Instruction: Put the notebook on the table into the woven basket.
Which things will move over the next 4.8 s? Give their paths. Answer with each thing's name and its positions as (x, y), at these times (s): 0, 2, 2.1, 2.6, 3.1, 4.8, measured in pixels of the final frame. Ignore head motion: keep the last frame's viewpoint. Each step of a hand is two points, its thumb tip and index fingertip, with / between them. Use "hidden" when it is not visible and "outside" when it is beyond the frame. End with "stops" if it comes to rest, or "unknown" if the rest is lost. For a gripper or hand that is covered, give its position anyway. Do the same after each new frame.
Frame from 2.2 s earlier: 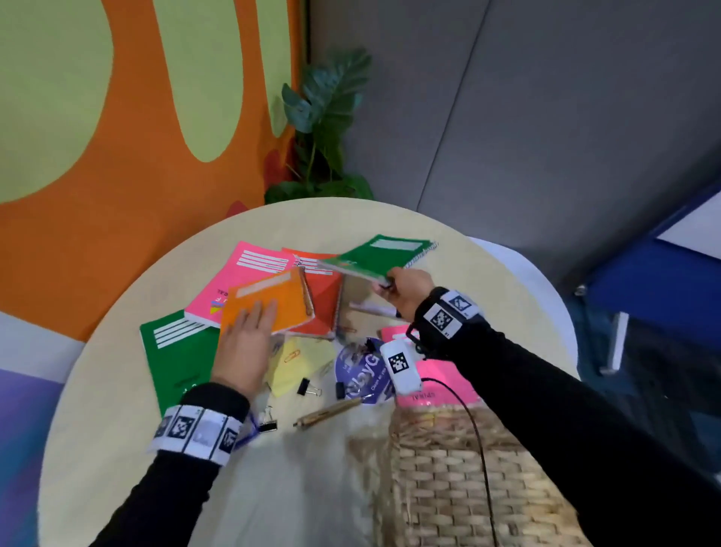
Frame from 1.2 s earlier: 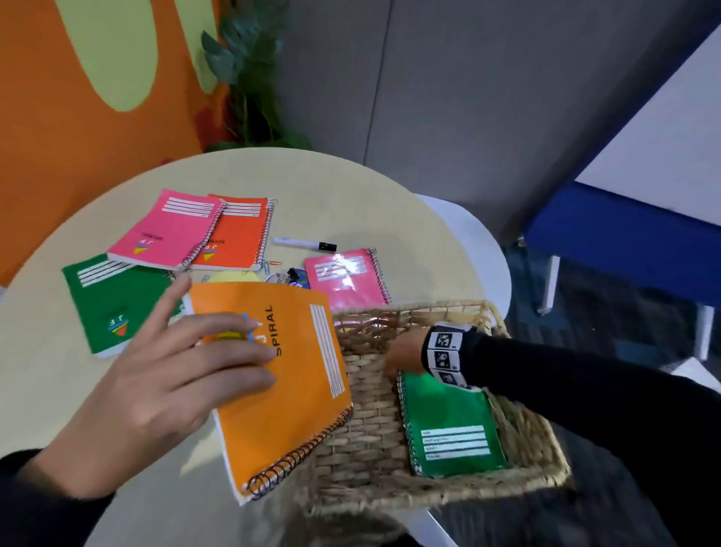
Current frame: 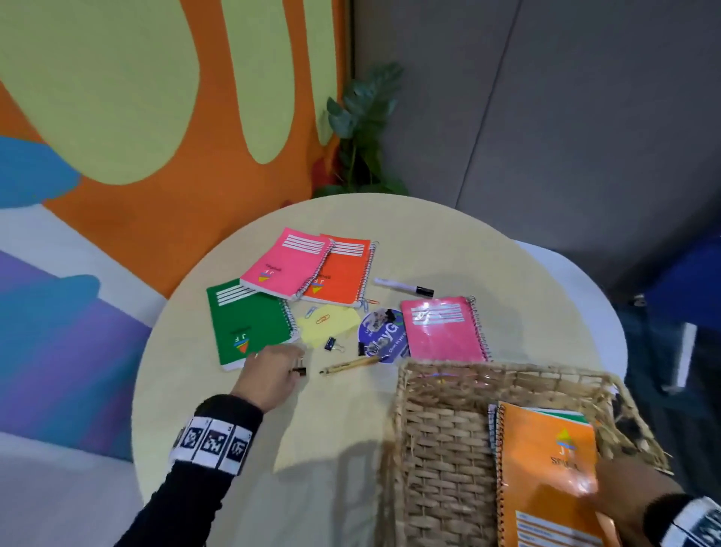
light orange spiral notebook: (550, 479) (531, 523) (531, 523) (531, 523) hidden hidden
pink spiral notebook: (287, 263) (591, 468) (603, 513) (581, 518) stops
green spiral notebook: (250, 321) (306, 327) (338, 370) (427, 464) (574, 505) outside
pink spiral notebook: (442, 329) (442, 329) (442, 329) (442, 329) (442, 329) (474, 299)
red-orange spiral notebook: (341, 271) (341, 271) (341, 271) (341, 271) (341, 271) (357, 261)
left hand: (292, 372)/(302, 357) (236, 306)/(244, 297) (298, 330)/(311, 313) (397, 396)/(410, 376) (414, 397)/(423, 371) (326, 271)/(325, 267)
right hand: (570, 494)/(588, 485) (564, 379)/(525, 387) (546, 411)/(525, 413) (520, 462)/(487, 366) (604, 480)/(584, 461) (496, 273)/(489, 272)

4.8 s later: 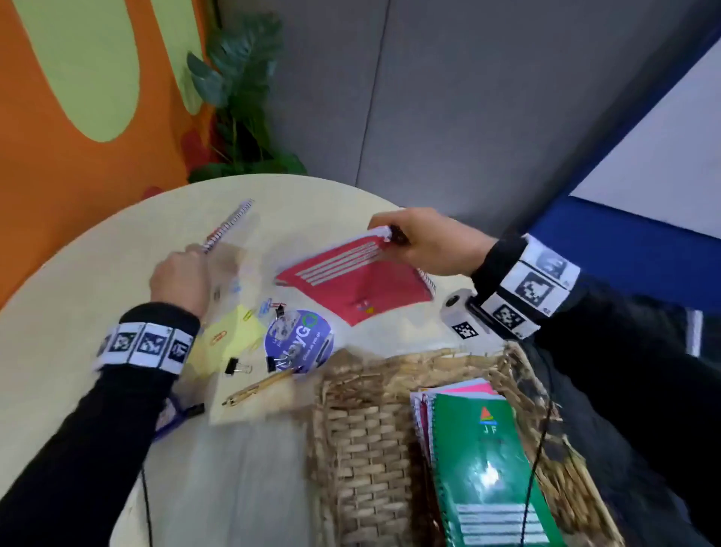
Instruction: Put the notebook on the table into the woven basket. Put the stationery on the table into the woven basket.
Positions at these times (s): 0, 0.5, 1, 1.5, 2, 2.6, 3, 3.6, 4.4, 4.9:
pink spiral notebook: (358, 276) (416, 367) (476, 460) (476, 460) hidden hidden hidden hidden hidden hidden
red-orange spiral notebook: (223, 248) (252, 305) (331, 459) (479, 446) (468, 424) (456, 420) stops
blue sharpener with cartoon picture: (171, 417) (171, 417) (171, 417) (171, 417) (171, 417) (136, 396) (122, 430) (148, 489) (327, 401) (334, 406)

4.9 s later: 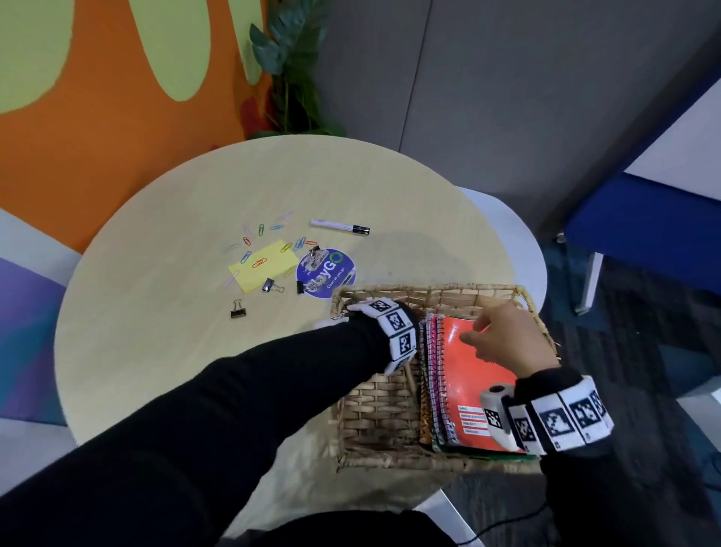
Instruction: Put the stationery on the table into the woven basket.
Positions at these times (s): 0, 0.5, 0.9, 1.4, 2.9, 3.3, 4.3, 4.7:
black binder clip: (238, 311) (238, 311) (238, 311) (238, 311) (238, 311) (238, 311) (236, 322) (214, 362)
right hand: (461, 330)/(475, 339) (462, 324)/(472, 330) (362, 230)/(360, 231) (310, 248)/(307, 242) (426, 348)/(430, 340) (446, 365)/(445, 349) (258, 271)/(263, 263) (265, 287)/(270, 278)

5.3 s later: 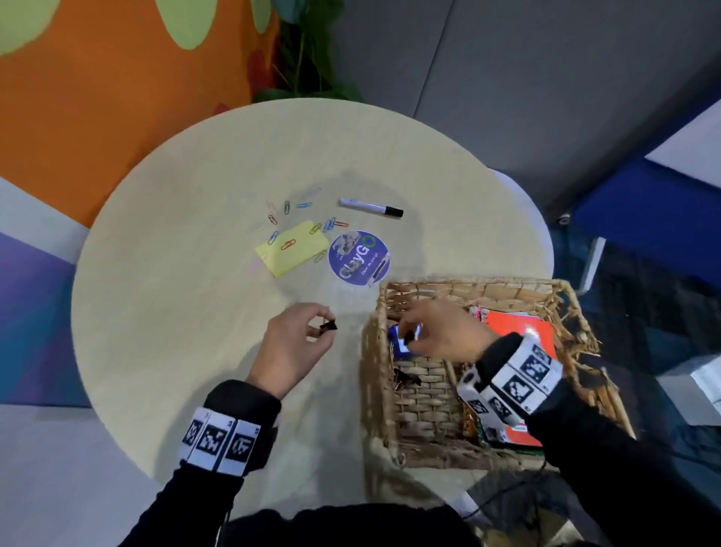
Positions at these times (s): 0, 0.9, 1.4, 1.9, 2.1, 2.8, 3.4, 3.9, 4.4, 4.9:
black binder clip: (328, 326) (384, 355) (412, 369) stops
left hand: (330, 333)/(336, 321) (442, 362)/(435, 354) (431, 300)/(424, 302) (253, 261)/(250, 265) (254, 257)/(250, 263) (272, 309)/(270, 314) (378, 311)/(377, 315) (418, 373)/(428, 374) (422, 405)/(412, 394) (275, 259)/(279, 253)
right hand: (412, 343)/(399, 338) (483, 342)/(480, 329) (488, 324)/(481, 317) (330, 201)/(323, 208) (299, 216)/(296, 225) (293, 235)/(296, 231) (422, 380)/(416, 383) (467, 351)/(462, 348) (483, 360)/(478, 353) (416, 261)/(410, 260)

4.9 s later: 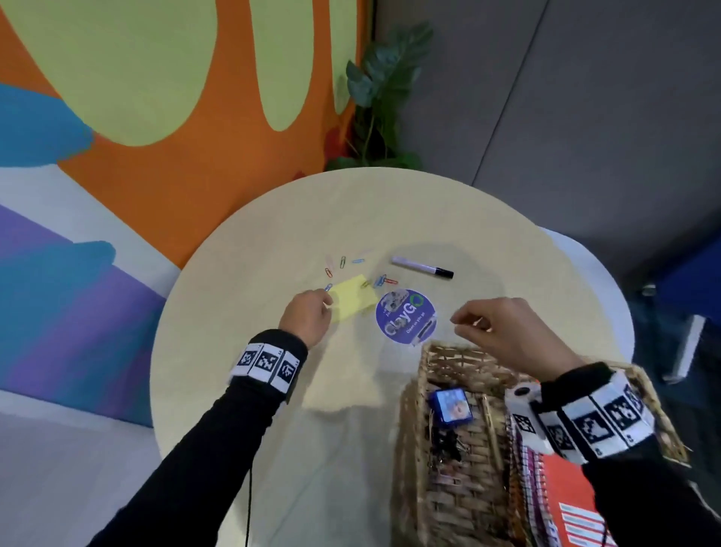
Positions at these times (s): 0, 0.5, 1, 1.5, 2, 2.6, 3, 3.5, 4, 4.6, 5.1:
blue paper clip: (328, 288) (338, 294) (350, 301) (364, 310) (412, 407) (434, 451) (447, 478) stops
dark green paper clip: (342, 262) (342, 262) (342, 262) (342, 262) (342, 262) (342, 262) (342, 262) (342, 262) (342, 261) (347, 242) hidden
pale paper clip: (314, 277) (314, 277) (314, 277) (314, 277) (314, 277) (314, 277) (316, 278) (319, 279) (321, 280) (335, 281) (353, 283)
left hand: (325, 310)/(329, 304) (332, 284)/(325, 289) (327, 286)/(324, 290) (367, 311)/(369, 308) (414, 414)/(415, 402) (457, 486)/(448, 488) (474, 410)/(473, 407) (301, 278)/(303, 276) (315, 277)/(311, 278) (303, 278)/(310, 277) (358, 291)/(361, 287)
right hand: (458, 328)/(453, 326) (373, 266)/(370, 273) (368, 278)/(366, 284) (426, 330)/(418, 328) (453, 454)/(443, 454) (548, 461)/(547, 457) (536, 433)/(534, 433) (376, 268)/(373, 276) (349, 255)/(352, 253) (351, 243)/(357, 246) (473, 441)/(469, 450)

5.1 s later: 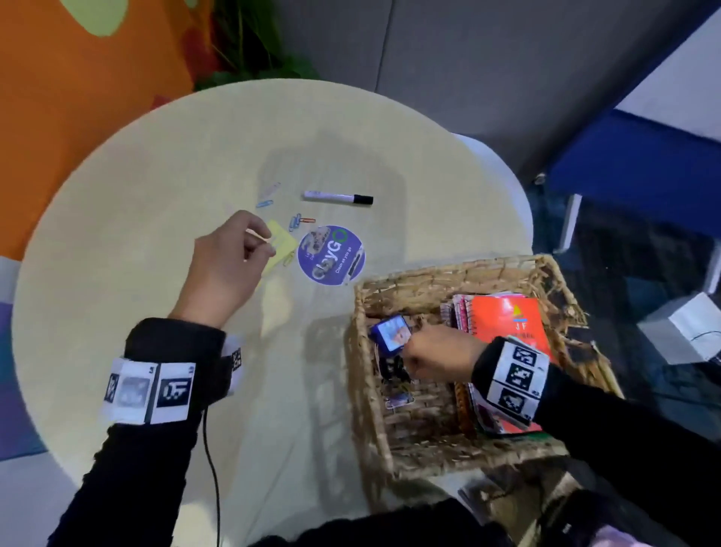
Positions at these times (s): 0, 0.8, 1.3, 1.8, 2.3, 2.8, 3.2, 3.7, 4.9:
white marker with black cap: (338, 197) (338, 197) (338, 197) (338, 197) (328, 193) (362, 172) (430, 333) (426, 357) (427, 350)
yellow sticky note pad: (278, 244) (278, 244) (278, 244) (278, 244) (264, 254) (257, 243) (307, 238) (434, 290) (405, 289)
left hand: (267, 244)/(270, 238) (415, 406)/(404, 413) (437, 350)/(426, 353) (252, 255)/(219, 242) (256, 266)/(217, 243) (236, 256)/(228, 243) (278, 248)/(276, 251) (401, 282)/(403, 286) (288, 254)/(282, 257)
right hand: (420, 365)/(417, 373) (476, 355)/(474, 348) (475, 365)/(476, 363) (403, 222)/(403, 224) (303, 189)/(326, 183) (366, 173)/(366, 169) (433, 335)/(434, 340) (431, 364)/(431, 347) (392, 201)/(392, 200)

